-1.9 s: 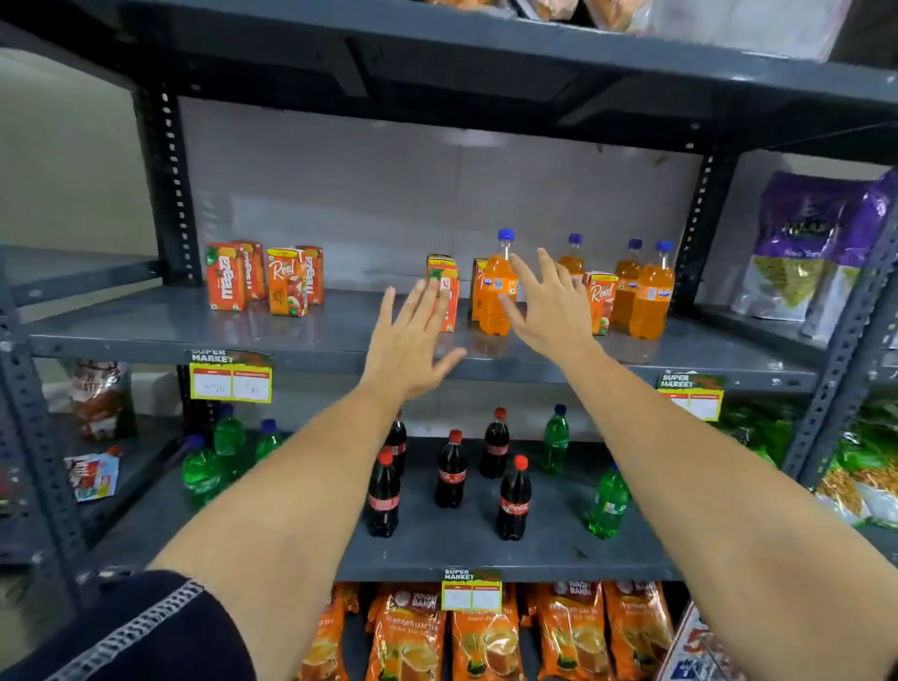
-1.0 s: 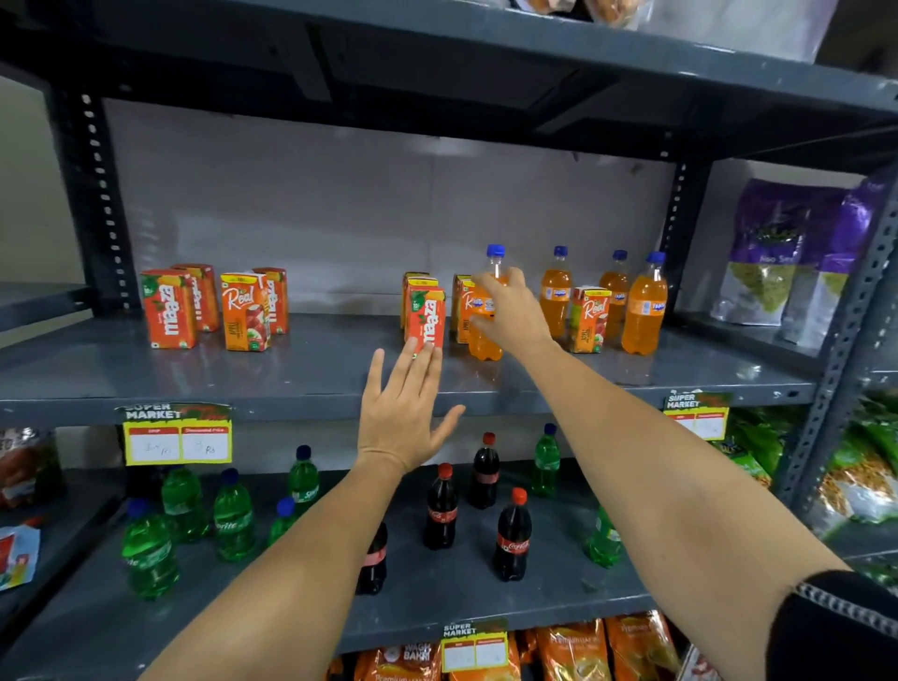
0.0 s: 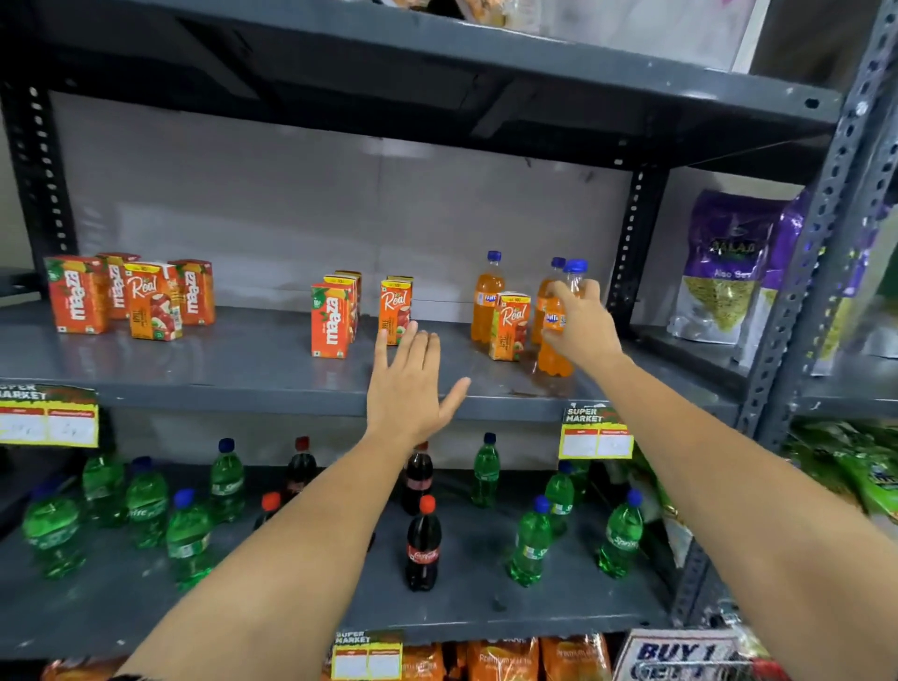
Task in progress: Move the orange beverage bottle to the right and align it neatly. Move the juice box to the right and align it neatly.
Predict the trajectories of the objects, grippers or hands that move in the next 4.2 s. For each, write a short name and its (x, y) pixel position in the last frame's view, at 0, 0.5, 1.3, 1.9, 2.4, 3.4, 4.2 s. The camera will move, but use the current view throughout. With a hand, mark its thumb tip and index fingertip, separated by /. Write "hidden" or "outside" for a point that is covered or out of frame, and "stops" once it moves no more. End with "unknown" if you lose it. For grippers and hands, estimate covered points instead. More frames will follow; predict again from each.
orange soda bottle with blue cap: (561, 326) (567, 307) stops
Real juice box: (509, 326) (508, 332) (402, 319) (404, 329) stops
Maaza juice box: (330, 322) (330, 322) (330, 322) (336, 319) (246, 309) (206, 310) (206, 310)
Real juice box: (152, 300) (152, 300) (152, 300) (152, 300) (152, 300) (151, 302) (293, 312)
left hand: (462, 376)/(428, 337) (460, 380)/(426, 336) (394, 384)/(366, 341) (254, 386)/(227, 347) (51, 374)/(59, 334) (15, 380)/(52, 341) (172, 388)/(164, 375)
right hand: (545, 334)/(550, 297) (510, 301)/(487, 281) (393, 292)/(384, 287) (321, 296)/(308, 272) (222, 285)/(216, 278) (128, 269)/(122, 263) (278, 278)/(265, 273)

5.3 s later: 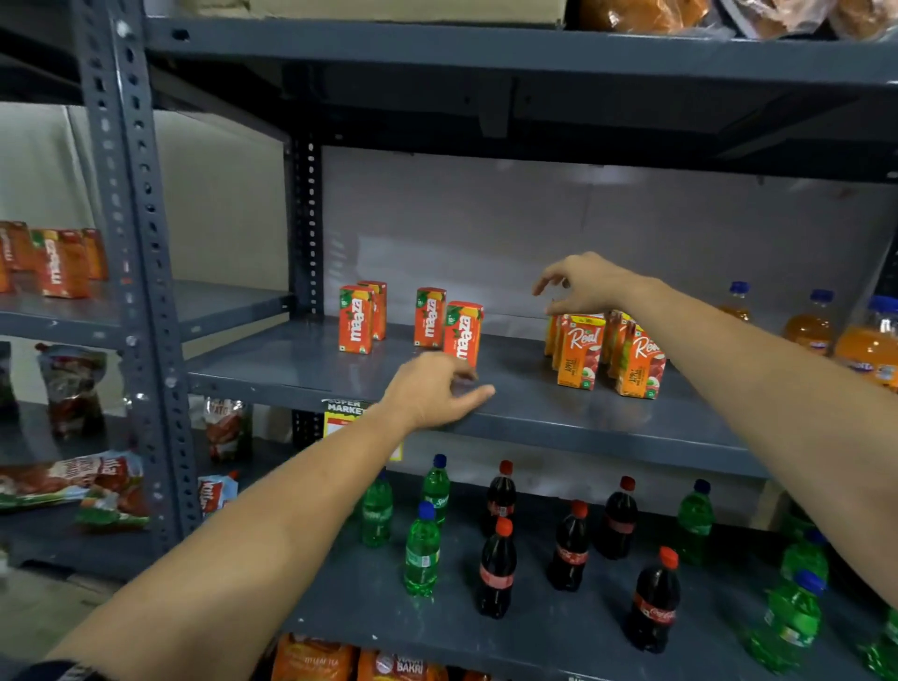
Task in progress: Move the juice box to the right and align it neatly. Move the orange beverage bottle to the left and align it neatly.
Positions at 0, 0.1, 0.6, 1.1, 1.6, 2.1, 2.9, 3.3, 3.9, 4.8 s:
orange soda bottle with blue cap: (871, 347) (871, 347) (871, 347) (871, 347) (871, 347) (871, 347) (871, 347) (871, 347) (871, 347) (813, 367)
Maaza juice box: (462, 334) (462, 334) (461, 337) (420, 325) stops
left hand: (490, 387)/(473, 380) (453, 349)/(445, 346) (353, 298)/(366, 276) (350, 296)/(367, 282) (357, 303)/(369, 280) (469, 313)/(469, 290) (590, 330)/(592, 311) (591, 332)/(592, 310) (737, 338)/(719, 294) (883, 375)/(820, 335)
right hand: (543, 309)/(535, 292) (516, 306)/(508, 289) (457, 311)/(445, 299) (417, 301)/(407, 292) (419, 305)/(409, 280) (566, 311)/(562, 297) (645, 335)/(626, 313) (646, 339)/(625, 312) (834, 327)/(818, 310) outside

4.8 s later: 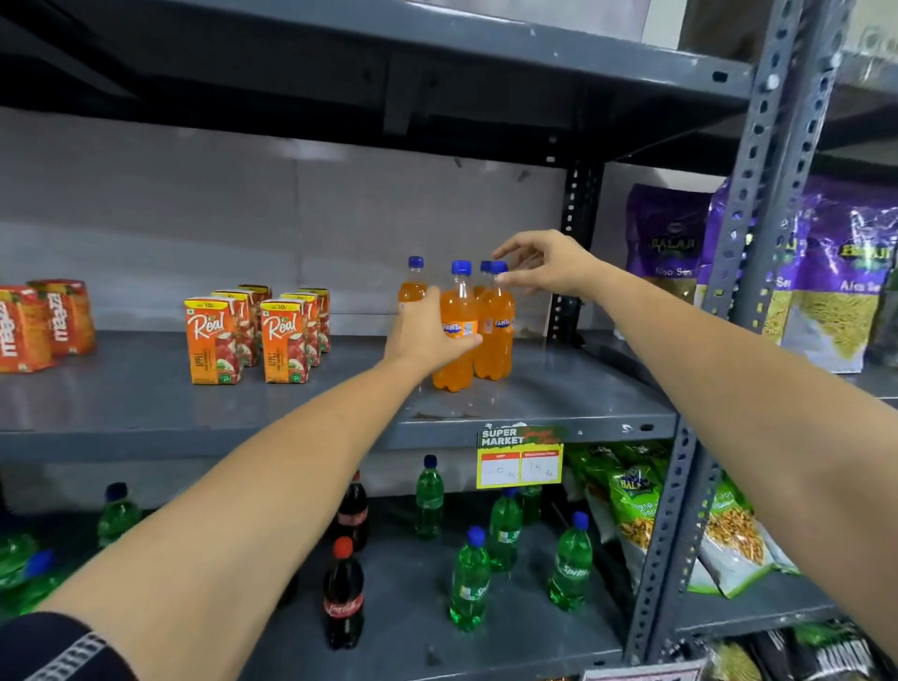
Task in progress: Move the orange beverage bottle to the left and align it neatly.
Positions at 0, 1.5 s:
orange soda bottle with blue cap: (456, 333) (422, 325)
left hand: (483, 334)/(445, 301) (438, 351)/(397, 302)
right hand: (498, 282)/(496, 262) (485, 332)/(499, 250)

